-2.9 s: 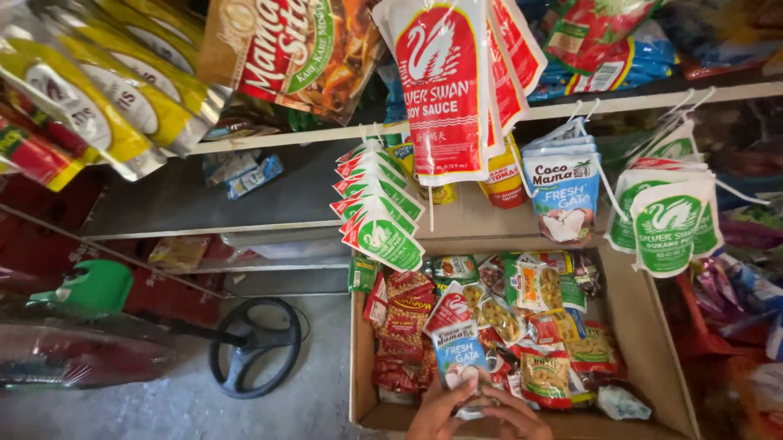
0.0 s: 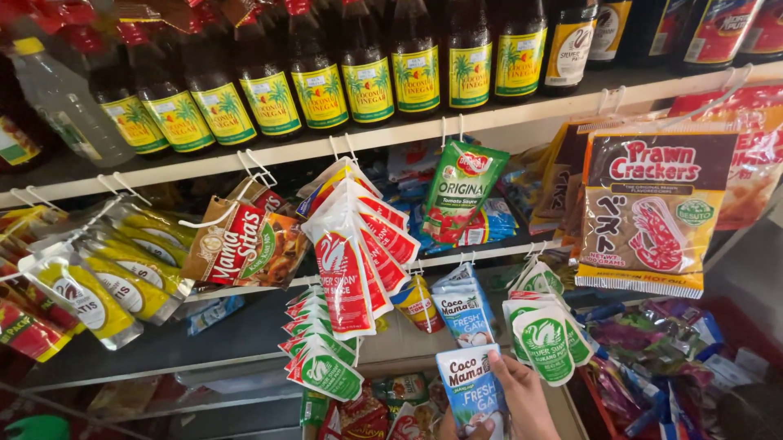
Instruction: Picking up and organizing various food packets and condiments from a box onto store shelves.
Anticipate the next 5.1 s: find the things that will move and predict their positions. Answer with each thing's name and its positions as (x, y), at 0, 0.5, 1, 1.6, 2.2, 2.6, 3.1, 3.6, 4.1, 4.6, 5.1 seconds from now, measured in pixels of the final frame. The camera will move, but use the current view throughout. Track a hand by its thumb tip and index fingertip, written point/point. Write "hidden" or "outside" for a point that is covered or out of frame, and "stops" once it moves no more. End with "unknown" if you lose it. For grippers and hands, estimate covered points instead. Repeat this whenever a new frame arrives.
blue Coco Mama coconut cream pouch: (473, 391) (471, 391) (469, 385) (465, 354) (470, 344) stops
right hand: (493, 358)/(481, 359) (498, 355)/(481, 350) (495, 348)/(481, 346) (483, 316)/(468, 312) (501, 428)/(497, 417) outside outside outside outside outside outside

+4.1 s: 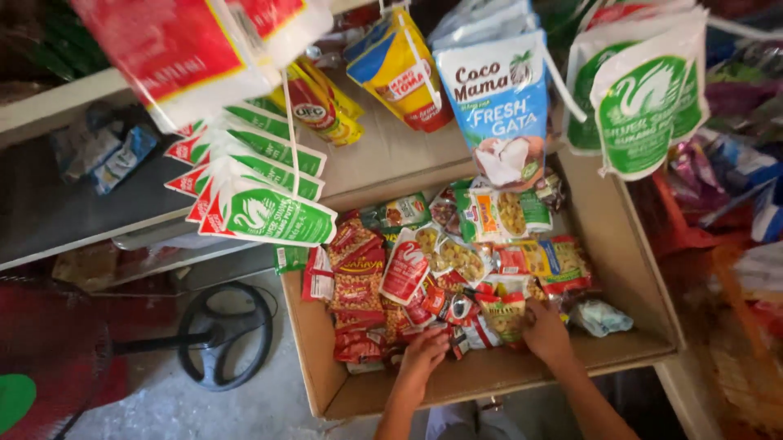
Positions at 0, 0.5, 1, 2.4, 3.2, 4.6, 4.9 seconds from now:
Jolly mushrooms pouch: (504, 317) (484, 364) outside outside hidden hidden hidden
left hand: (441, 341)/(444, 331) (472, 360)/(451, 338) outside/(465, 373) (416, 415)/(373, 417) unknown
right hand: (519, 321)/(523, 306) (502, 355)/(510, 341) (537, 379)/(528, 348) outside/(476, 399) unknown

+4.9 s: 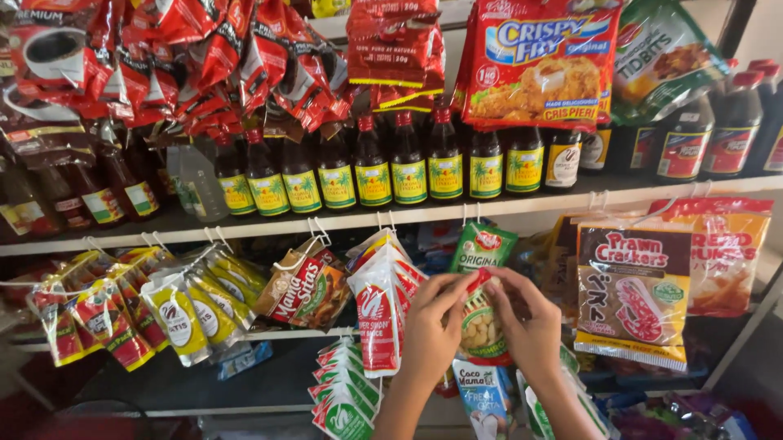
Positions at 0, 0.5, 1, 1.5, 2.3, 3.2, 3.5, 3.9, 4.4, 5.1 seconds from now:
Jolly mushrooms pouch: (482, 323) (453, 422) (446, 429) (444, 430) (451, 406) stops
left hand: (464, 297)/(473, 272) (434, 398)/(441, 378) (427, 404)/(433, 382) (427, 402)/(433, 381) outside outside outside outside outside outside
right hand: (493, 291)/(495, 272) (457, 394)/(459, 374) (449, 399)/(450, 383) (449, 396)/(450, 379) outside outside outside outside outside outside

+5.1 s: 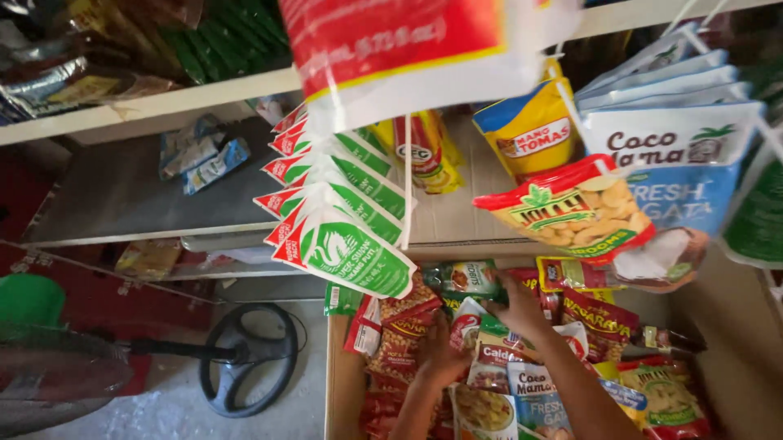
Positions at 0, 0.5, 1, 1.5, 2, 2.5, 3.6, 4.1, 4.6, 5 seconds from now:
green Del Monte pineapple tidbits pouch: (466, 279) (443, 286) (489, 367) outside outside outside outside hidden hidden hidden
left hand: (473, 347)/(437, 307) (459, 376)/(447, 337) (455, 382)/(435, 335) (517, 419)/(493, 376) outside/(499, 428) unknown
right hand: (483, 306)/(494, 270) (469, 293)/(460, 286) (499, 374)/(483, 346) (534, 386)/(535, 366) (568, 431)/(556, 393) outside/(657, 382) unknown

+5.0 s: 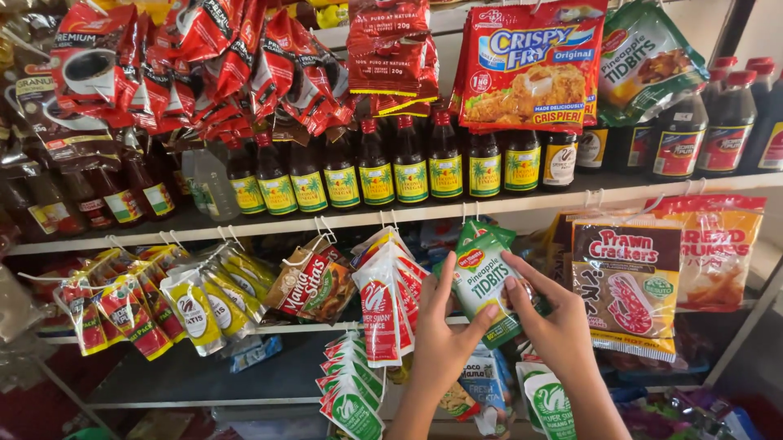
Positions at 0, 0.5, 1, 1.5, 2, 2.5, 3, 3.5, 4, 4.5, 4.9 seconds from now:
green Del Monte pineapple tidbits pouch: (485, 286) (483, 290) (487, 289) (481, 288) (477, 261) stops
left hand: (495, 307)/(453, 253) (493, 310)/(451, 254) (485, 254)/(481, 226) (486, 274)/(487, 247) (468, 397)/(477, 365) outside outside outside outside outside outside
right hand: (509, 283)/(508, 256) (506, 287)/(506, 259) (509, 284)/(506, 256) (501, 291)/(498, 263) (476, 379)/(472, 351) outside outside outside outside outside outside

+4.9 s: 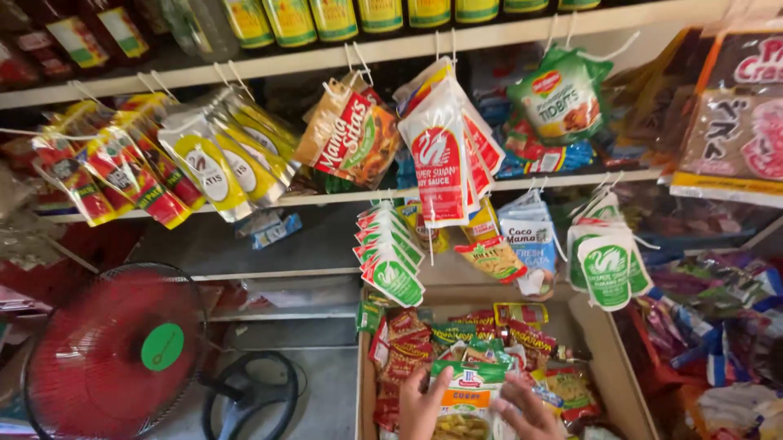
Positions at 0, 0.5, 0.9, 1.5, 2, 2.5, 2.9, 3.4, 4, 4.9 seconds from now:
McCormick curry mix packet: (467, 398) (499, 365) (450, 341) (327, 206) (322, 161) (344, 166) (351, 144) stops
left hand: (448, 371)/(447, 368) (473, 377)/(440, 337) (431, 361)/(420, 333) (296, 262)/(279, 208) (278, 204)/(263, 153) (308, 207)/(290, 160) (357, 256)/(354, 230) (441, 327)/(438, 308) (501, 412)/(497, 399) (477, 391)/(460, 374)
right hand: (506, 403)/(512, 376) (513, 369)/(518, 345) (462, 371)/(492, 304) (326, 254)/(333, 187) (312, 192)/(323, 132) (337, 195)/(344, 142) (376, 255)/(374, 225) (450, 329)/(442, 312) (506, 419)/(498, 398) (500, 426)/(496, 404)

